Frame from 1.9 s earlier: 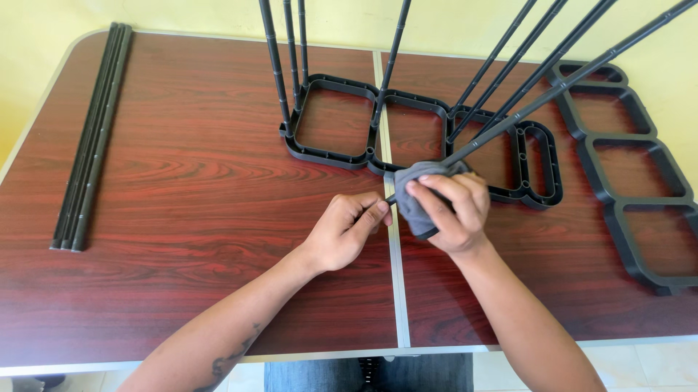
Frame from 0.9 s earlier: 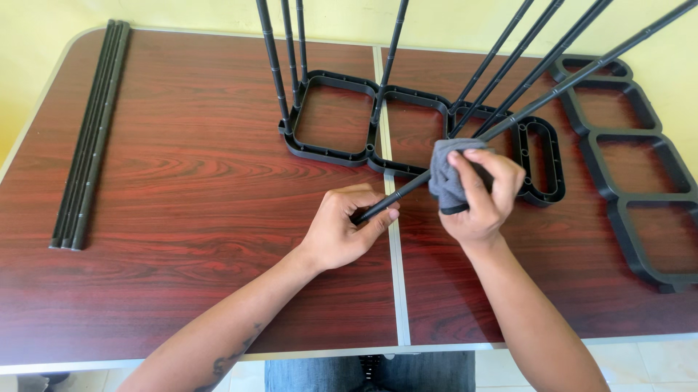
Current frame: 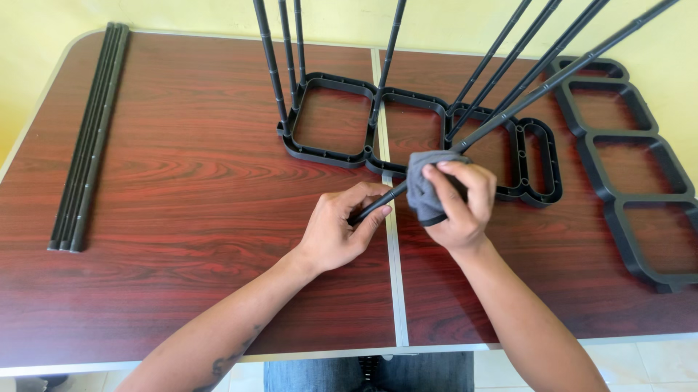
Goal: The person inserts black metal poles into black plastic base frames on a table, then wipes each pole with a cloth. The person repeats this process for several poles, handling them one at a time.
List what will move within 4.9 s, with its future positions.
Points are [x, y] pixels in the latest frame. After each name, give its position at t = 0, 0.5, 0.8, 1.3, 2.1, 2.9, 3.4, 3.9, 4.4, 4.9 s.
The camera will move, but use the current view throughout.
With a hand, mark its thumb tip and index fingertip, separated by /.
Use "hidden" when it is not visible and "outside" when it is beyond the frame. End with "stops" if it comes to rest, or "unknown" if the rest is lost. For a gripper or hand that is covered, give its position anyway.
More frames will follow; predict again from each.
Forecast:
black metal pole: [513, 111] [511, 110] [515, 111] [494, 106] [496, 108] [501, 107] [506, 102] [521, 109] [518, 112] [525, 109]
gray and yellow cloth: [433, 184] [438, 183] [459, 174] [427, 192] [427, 193] [432, 188] [412, 197] [463, 179] [442, 184] [412, 201]
left hand: [387, 209]/[390, 193] [387, 207]/[385, 200] [387, 209]/[384, 201] [382, 207]/[380, 197] [381, 205]/[384, 198] [378, 204]/[383, 195] [375, 199]/[379, 182] [379, 201]/[377, 183] [377, 200]/[374, 180] [375, 201]/[383, 178]
right hand: [408, 181]/[426, 164] [420, 178]/[432, 165] [444, 168]/[458, 155] [409, 192]/[420, 179] [405, 193]/[416, 183] [413, 185]/[424, 173] [395, 197]/[400, 185] [446, 171]/[462, 160] [423, 181]/[436, 171] [395, 203]/[398, 192]

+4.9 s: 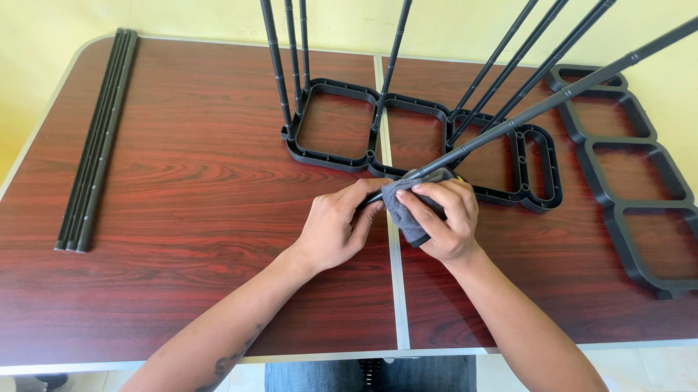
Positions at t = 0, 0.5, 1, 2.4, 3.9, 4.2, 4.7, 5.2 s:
black metal pole: [526, 115] [525, 124] [524, 128] [524, 139] [511, 141] [505, 143] [492, 146] [488, 147]
gray and yellow cloth: [414, 205] [447, 189] [440, 191] [430, 193] [436, 179] [466, 164] [450, 174] [455, 168]
left hand: [378, 205]/[387, 181] [382, 205]/[384, 184] [379, 203]/[377, 198] [376, 205]/[383, 194] [375, 202]/[368, 202] [375, 202]/[366, 209] [380, 209]/[373, 213] [375, 205]/[367, 200]
right hand: [398, 206]/[401, 195] [427, 181]/[442, 171] [422, 186]/[434, 174] [407, 191]/[418, 177] [417, 180]/[410, 167] [453, 156]/[452, 146] [430, 174]/[428, 160] [450, 164]/[442, 147]

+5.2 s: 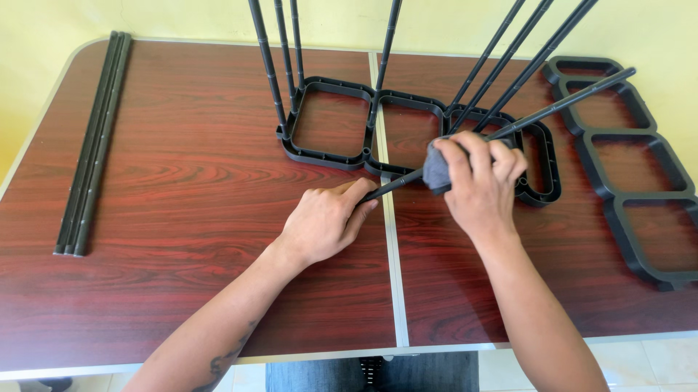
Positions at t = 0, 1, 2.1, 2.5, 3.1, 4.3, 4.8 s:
black metal pole: [485, 142] [462, 158] [423, 180] [423, 186] [418, 183] [411, 178] [412, 175]
gray and yellow cloth: [453, 163] [501, 150] [444, 171] [473, 158] [440, 175] [524, 142] [467, 171]
left hand: [373, 202]/[365, 198] [352, 199]/[358, 185] [378, 203]/[371, 197] [383, 206]/[377, 215] [380, 208]/[370, 203] [357, 201]/[366, 193] [367, 208]/[379, 194]
right hand: [448, 160]/[439, 143] [501, 150]/[500, 141] [438, 175]/[431, 155] [455, 154]/[459, 139] [425, 177]/[423, 162] [525, 152]/[532, 121] [486, 150]/[475, 137]

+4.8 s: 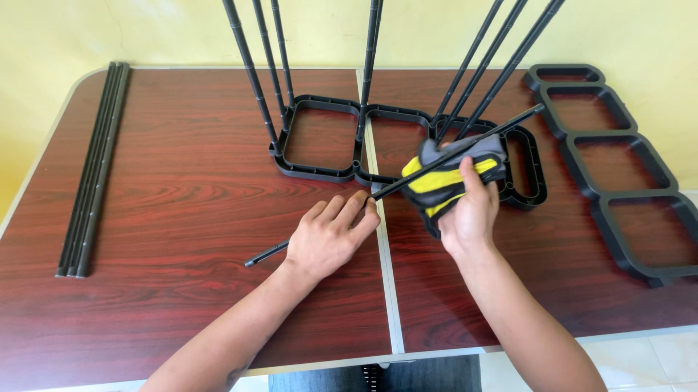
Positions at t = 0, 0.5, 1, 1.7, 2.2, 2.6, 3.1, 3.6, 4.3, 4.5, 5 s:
black metal pole: [399, 184] [416, 189] [429, 189] [375, 82] [373, 83] [375, 85] [378, 82] [384, 82] [377, 98] [382, 88] [299, 102]
gray and yellow cloth: [453, 177] [513, 162] [553, 153] [394, 153] [379, 147] [381, 147] [382, 147] [383, 148] [398, 141] [390, 171] [400, 122]
left hand: [358, 218]/[368, 204] [360, 225]/[369, 211] [360, 221]/[364, 212] [374, 103]/[373, 77] [372, 100]/[367, 74] [375, 102]/[369, 78] [380, 104]/[373, 75] [385, 109]/[377, 85] [325, 107]/[352, 73] [356, 116]/[382, 83] [349, 110]/[346, 92]
right hand: [469, 157]/[459, 145] [544, 138]/[521, 131] [597, 125]/[574, 124] [370, 164]/[373, 153] [366, 151]/[368, 140] [368, 154]/[370, 142] [366, 153]/[371, 142] [367, 153]/[371, 143] [366, 154]/[366, 139] [358, 187]/[358, 173] [389, 134]/[395, 91]

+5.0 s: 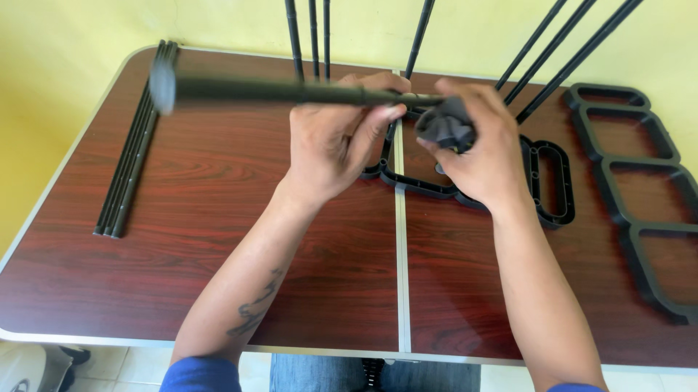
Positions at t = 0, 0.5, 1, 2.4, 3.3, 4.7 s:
black metal pole: [349, 96] [464, 90] [435, 96] [425, 99] [429, 85] [449, 67]
gray and yellow cloth: [447, 125] [448, 132] [417, 142] [409, 145] [448, 144] [405, 166]
left hand: [401, 109]/[400, 91] [391, 125]/[405, 111] [376, 164]/[388, 155] [378, 166]/[388, 159] [391, 168]/[394, 160] [391, 163]/[395, 153]
right hand: [433, 137]/[446, 93] [420, 128]/[427, 122] [407, 139]/[403, 128] [397, 143]/[395, 136] [438, 129]/[453, 113] [400, 150]/[407, 147]

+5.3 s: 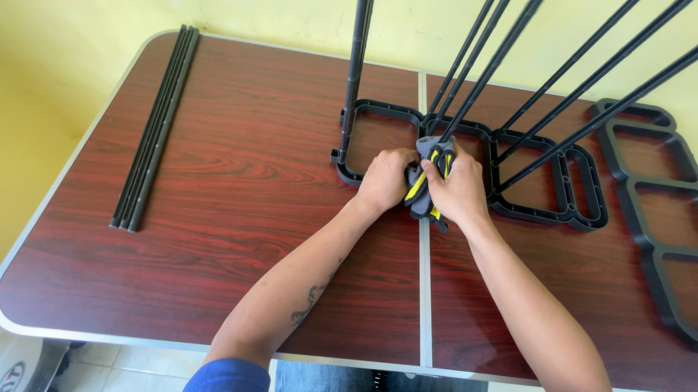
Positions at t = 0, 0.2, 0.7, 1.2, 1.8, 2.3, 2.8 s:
black metal pole: [485, 77] [488, 74] [493, 74] [507, 74] [520, 54] [535, 56] [563, 40]
gray and yellow cloth: [430, 176] [437, 165] [437, 171] [453, 156] [480, 125] [464, 152] [502, 109]
left hand: [415, 169]/[417, 161] [418, 175]/[419, 165] [416, 173]/[422, 157] [420, 180]/[422, 170] [439, 176]/[437, 169] [429, 179]/[432, 173] [442, 180]/[442, 170]
right hand: [424, 161]/[431, 151] [434, 149]/[440, 142] [430, 154]/[439, 146] [445, 139]/[453, 137] [475, 106]/[484, 105] [462, 129]/[471, 131] [499, 92]/[505, 86]

